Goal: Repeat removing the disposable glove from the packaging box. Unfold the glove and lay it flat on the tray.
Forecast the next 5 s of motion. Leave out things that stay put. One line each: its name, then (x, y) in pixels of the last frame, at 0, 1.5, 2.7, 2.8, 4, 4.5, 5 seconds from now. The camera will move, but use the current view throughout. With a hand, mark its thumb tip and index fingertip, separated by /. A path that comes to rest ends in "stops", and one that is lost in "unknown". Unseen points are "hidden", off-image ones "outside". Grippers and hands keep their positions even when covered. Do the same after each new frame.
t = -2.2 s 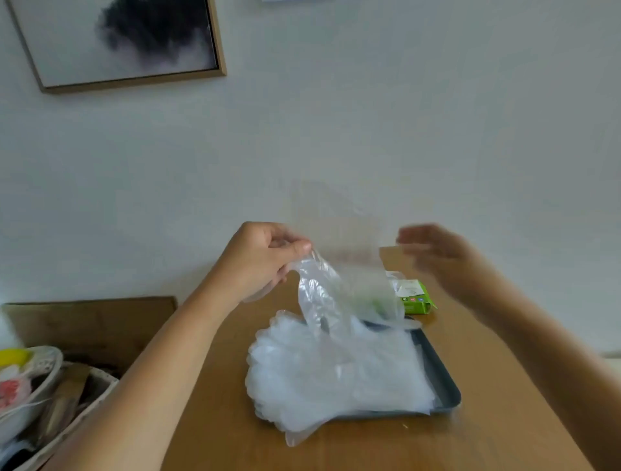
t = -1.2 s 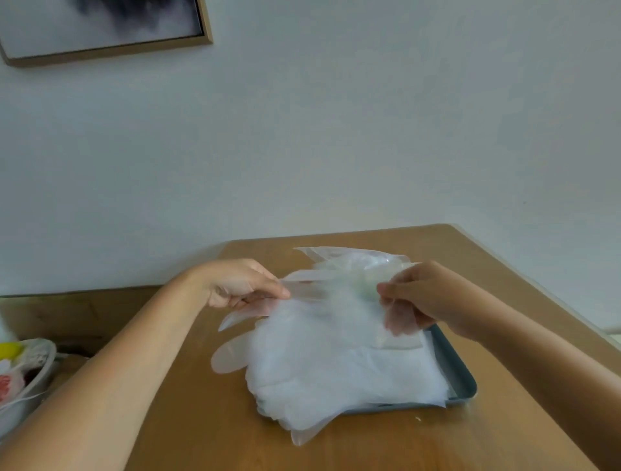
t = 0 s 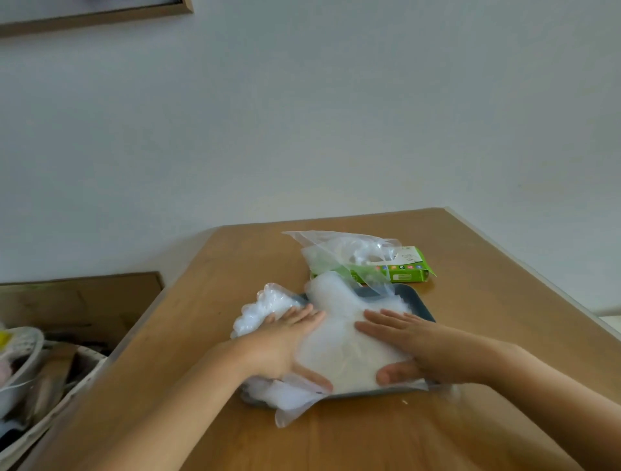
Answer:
clear disposable glove: (344, 253) (401, 209) (361, 292) (361, 301) (350, 314) (364, 313) (305, 287)
left hand: (332, 384)/(325, 304) (355, 269)/(336, 260) (344, 258)/(348, 255) (341, 255)/(332, 264) (354, 240)/(332, 248) (348, 270)/(343, 271) (253, 261)/(266, 265)
right hand: (373, 377)/(351, 318) (424, 181)/(419, 191) (349, 235)/(355, 123) (322, 253)/(310, 164) (376, 251)/(341, 222) (345, 244)/(346, 252) (341, 232)/(323, 237)

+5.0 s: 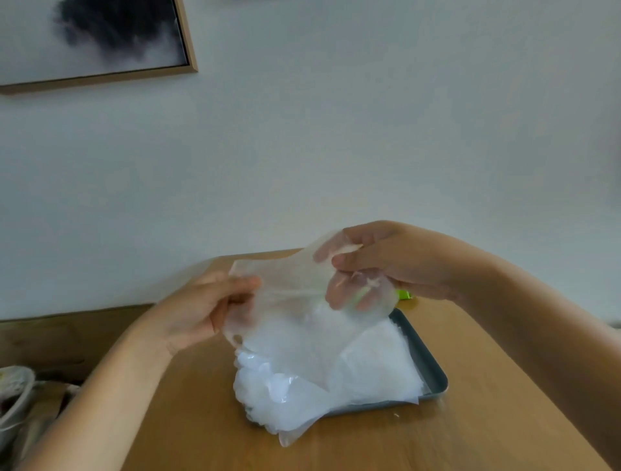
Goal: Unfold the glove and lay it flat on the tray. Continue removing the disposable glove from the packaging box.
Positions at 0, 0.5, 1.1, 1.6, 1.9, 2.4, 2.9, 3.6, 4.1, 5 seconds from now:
clear disposable glove: (306, 309) (282, 323) (336, 355) (335, 357) (330, 356) (327, 359) (352, 351) (324, 362) (342, 357) (332, 372)
left hand: (262, 289)/(269, 292) (281, 293)/(275, 299) (325, 334)/(316, 352) (320, 345)/(326, 366) (301, 363)/(303, 392) (291, 375)/(270, 410) (371, 359)/(342, 298) (242, 344)/(266, 332) (346, 362)/(339, 332) (304, 281)/(298, 286)
right hand: (333, 263)/(318, 268) (337, 301)/(322, 306) (386, 335)/(376, 344) (383, 333)/(374, 344) (383, 333)/(378, 345) (386, 332)/(378, 346) (369, 325)/(357, 321) (378, 341)/(376, 338) (378, 345)/(373, 333) (402, 311)/(395, 304)

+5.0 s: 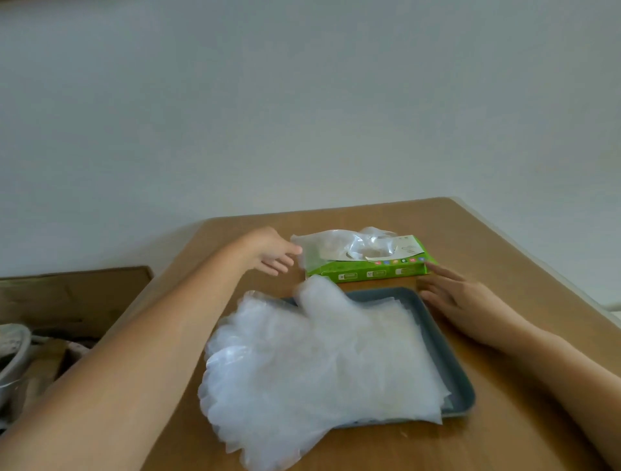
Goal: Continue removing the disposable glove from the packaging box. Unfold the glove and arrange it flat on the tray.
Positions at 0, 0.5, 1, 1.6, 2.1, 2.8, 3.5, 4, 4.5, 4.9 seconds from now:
clear disposable glove: (338, 244) (339, 238) (358, 231) (396, 226) (352, 237) (317, 345) (332, 349) (325, 348) (325, 353) (327, 356)
left hand: (300, 251)/(293, 257) (302, 232)/(302, 241) (324, 213)/(316, 224) (421, 222)/(369, 176) (333, 251)/(340, 252) (263, 349)/(257, 332) (343, 377)/(320, 345) (332, 373)/(305, 319) (315, 405)/(279, 321) (316, 412)/(281, 321)
right hand: (418, 293)/(410, 283) (423, 293)/(413, 292) (408, 274)/(406, 258) (402, 202)/(384, 206) (412, 195)/(393, 188) (386, 315)/(379, 318) (348, 306)/(362, 293) (333, 310)/(313, 284) (413, 309)/(393, 292) (375, 405)/(346, 329)

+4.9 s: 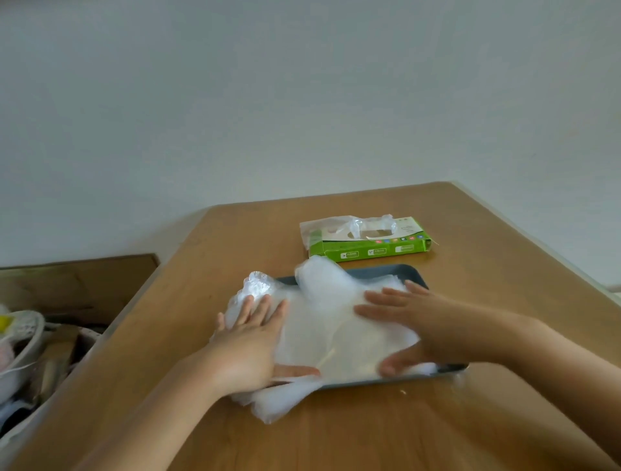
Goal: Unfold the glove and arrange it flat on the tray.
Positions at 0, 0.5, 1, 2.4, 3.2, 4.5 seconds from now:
clear disposable glove: (332, 229) (332, 229) (336, 224) (365, 259) (327, 317) (332, 323)
left hand: (321, 374)/(286, 296) (321, 223)/(298, 233) (306, 230)/(308, 228) (321, 274)/(313, 270) (257, 360)/(256, 362) (350, 359)/(322, 285)
right hand: (376, 368)/(348, 302) (428, 265)/(422, 263) (427, 270)/(419, 254) (366, 192)/(365, 186) (391, 285)/(379, 295) (355, 358)/(342, 300)

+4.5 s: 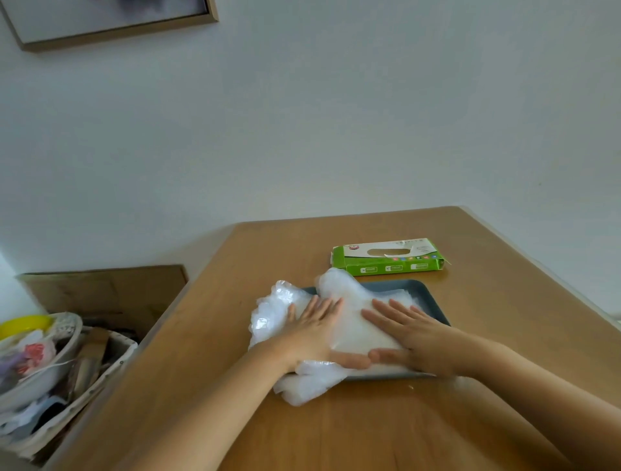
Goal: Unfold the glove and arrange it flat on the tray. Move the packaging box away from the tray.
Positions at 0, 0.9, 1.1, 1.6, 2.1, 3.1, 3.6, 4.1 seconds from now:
clear disposable glove: (349, 328) (343, 335) (343, 339) (345, 338) (340, 335) (338, 326) (344, 325) (340, 317)
green glove packaging box: (387, 257) (387, 257) (387, 257) (387, 257) (426, 266) (461, 289) stops
stack of clear disposable gloves: (347, 340) (344, 348) (344, 350) (343, 347) (337, 341) (336, 336) (339, 332) (335, 325)
left hand: (365, 359)/(340, 295) (329, 307)/(316, 258) (332, 311)/(321, 287) (328, 309)/(322, 290) (333, 293)/(316, 265) (340, 299)/(329, 297) (339, 285)/(351, 314) (324, 320)/(338, 322)
right hand: (370, 356)/(358, 308) (341, 301)/(362, 289) (338, 302)/(357, 286) (397, 276)/(388, 233) (434, 298)/(458, 258) (341, 378)/(315, 330) (299, 369)/(318, 372) (299, 372)/(329, 363)

